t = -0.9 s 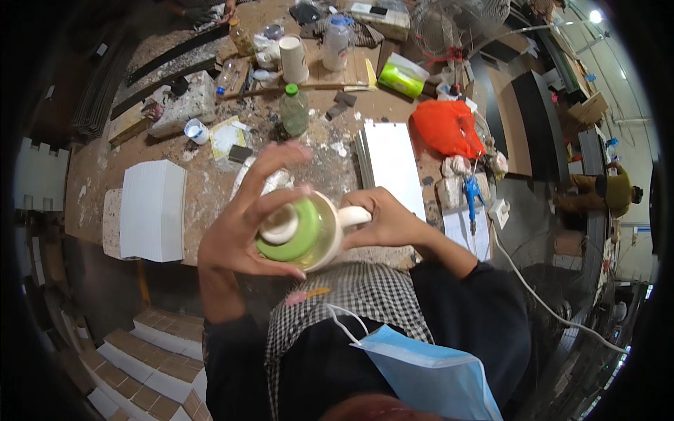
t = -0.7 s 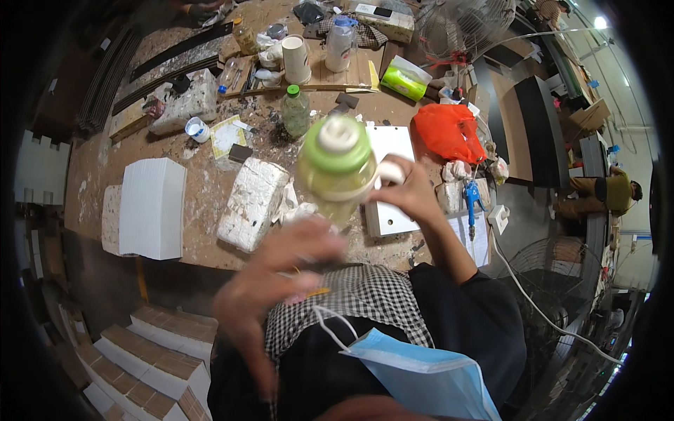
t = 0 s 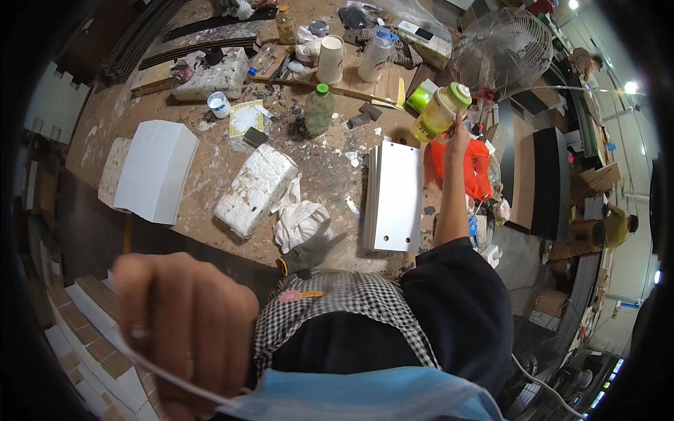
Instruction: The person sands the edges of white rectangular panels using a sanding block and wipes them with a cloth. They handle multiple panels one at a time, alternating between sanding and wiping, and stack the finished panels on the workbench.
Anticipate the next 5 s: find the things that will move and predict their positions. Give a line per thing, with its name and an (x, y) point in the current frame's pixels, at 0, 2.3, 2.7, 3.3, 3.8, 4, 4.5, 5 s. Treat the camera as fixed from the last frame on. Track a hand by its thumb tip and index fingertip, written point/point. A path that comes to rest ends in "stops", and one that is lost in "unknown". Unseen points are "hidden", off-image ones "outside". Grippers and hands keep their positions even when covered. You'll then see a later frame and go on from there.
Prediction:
green-lidded water bottle with handle: (440, 112) (424, 117) stops
orange-red plastic bag: (470, 168) (470, 168) (470, 168) (456, 158) stops
right hand: (461, 112)/(454, 127) outside (510, 362)/(509, 365) (464, 171)/(470, 163) (465, 176)/(465, 169) (463, 173)/(460, 166) (449, 183)/(449, 177) (449, 167)/(448, 167)

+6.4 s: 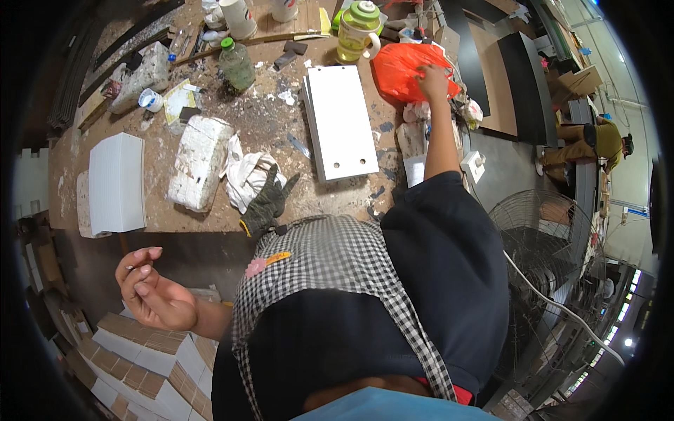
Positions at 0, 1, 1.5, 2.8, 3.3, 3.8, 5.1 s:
blue air blow gun: hidden (456, 103) (434, 98) (433, 109) stops
left hand: (137, 283)/(143, 265) (137, 246)/(150, 232) (225, 381)/(228, 339) (239, 223)/(249, 218) (213, 190)/(210, 179) (182, 209)/(177, 202) (184, 213)/(186, 209)
right hand: (418, 78)/(420, 71) (450, 130)/(458, 124) (428, 105)/(435, 98) (291, 219)/(303, 218) (252, 215)/(259, 198) (182, 209)/(173, 197) (203, 210)/(200, 192)

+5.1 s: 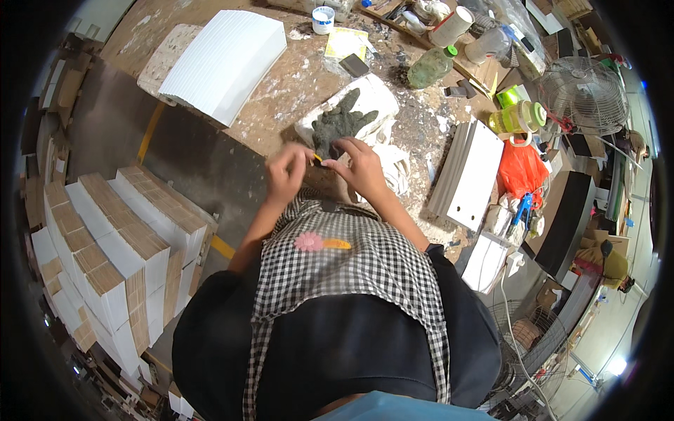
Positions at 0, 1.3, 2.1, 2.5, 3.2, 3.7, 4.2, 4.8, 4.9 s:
left hand: (308, 152)/(311, 149) (340, 118)/(338, 110) (325, 171)/(324, 158) (307, 168)/(303, 163) (272, 161)/(278, 148) (281, 143)/(297, 140) (268, 125)/(284, 119) (259, 106)/(280, 92) (254, 99)/(279, 79)
right hand: (327, 163)/(335, 144) (333, 160)/(330, 153) (327, 144)/(330, 139) (321, 153)/(323, 148) (301, 184)/(297, 178) (295, 184)/(293, 173) (291, 179)/(289, 170) (293, 172)/(287, 158) (293, 169)/(288, 158)

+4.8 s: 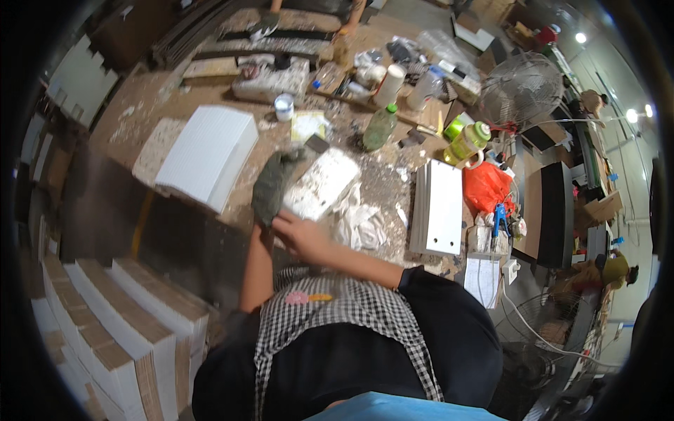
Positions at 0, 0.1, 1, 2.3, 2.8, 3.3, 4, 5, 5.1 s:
left hand: (246, 190)/(261, 176) (242, 184)/(259, 165) (289, 265)/(284, 252) (264, 238)/(276, 226) (302, 243)/(293, 237) (302, 238)/(297, 228) (244, 218)/(222, 214) (294, 220)/(295, 207) (297, 218)/(298, 206)
right hand: (284, 241)/(277, 229) (284, 238)/(278, 229) (294, 217)/(282, 222) (535, 374)/(560, 372) (282, 278)/(280, 263) (280, 266)/(282, 256) (264, 123)/(269, 123) (408, 216)/(409, 215) (408, 215)/(408, 215)

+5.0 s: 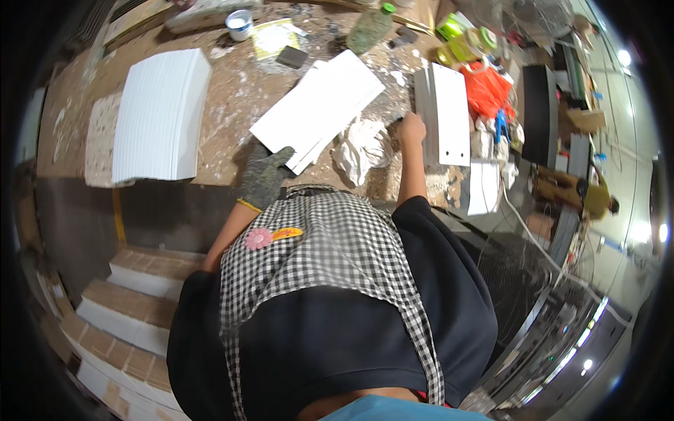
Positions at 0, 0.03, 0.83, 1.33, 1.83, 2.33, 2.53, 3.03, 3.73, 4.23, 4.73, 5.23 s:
thin dark sanding strip: (398, 123) (397, 124) (400, 128) (304, 114) (300, 110) (299, 110) (295, 114) (293, 119) (297, 111) (295, 117) (285, 129) (284, 130)
left hand: (287, 158)/(285, 142) (291, 155)/(288, 139) (291, 148)/(289, 139) (302, 158)/(299, 145) (302, 158)/(300, 147) (299, 166)/(295, 146) (299, 164)/(295, 146) (293, 161)/(296, 147) (298, 164)/(296, 146) (293, 162)/(296, 147) (297, 159)/(300, 151) (300, 163)/(303, 155)
right hand: (406, 121)/(406, 120) (405, 120)/(405, 119) (395, 123)/(409, 128) (302, 111)/(303, 99) (296, 106)/(299, 96) (292, 108)/(295, 94) (290, 108)/(294, 95) (290, 115)/(292, 103) (290, 109)/(293, 99) (290, 112)/(292, 101) (281, 125)/(282, 114) (280, 125)/(282, 112)

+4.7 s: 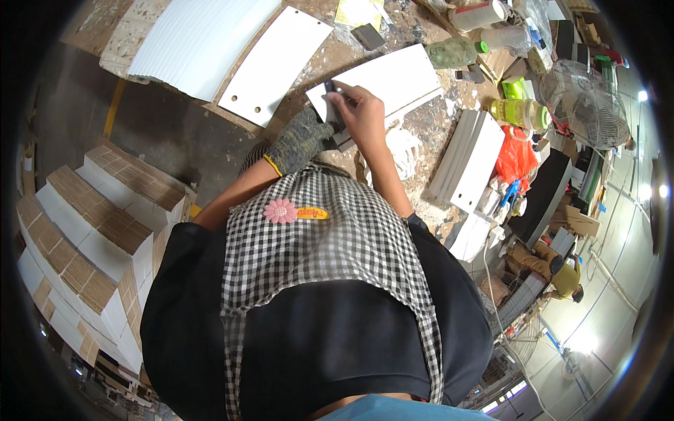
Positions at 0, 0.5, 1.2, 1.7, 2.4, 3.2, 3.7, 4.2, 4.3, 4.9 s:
thin dark sanding strip: (334, 102) (333, 103) (338, 99) (365, 87) (359, 89) (383, 78) (385, 77) (392, 72) stops
left hand: (326, 135)/(331, 128) (327, 140)/(332, 134) (331, 136)/(330, 132) (326, 143)/(329, 135) (325, 145)/(328, 136) (322, 148)/(328, 138) (325, 147)/(330, 137) (327, 149)/(329, 135) (327, 148)/(329, 135) (323, 145)/(326, 135)
right hand: (331, 96)/(336, 87) (331, 96)/(338, 84) (333, 96)/(339, 85) (359, 83)/(365, 73) (356, 84)/(362, 73) (381, 70)/(388, 63) (382, 71)/(389, 63) (391, 64)/(398, 59) stops

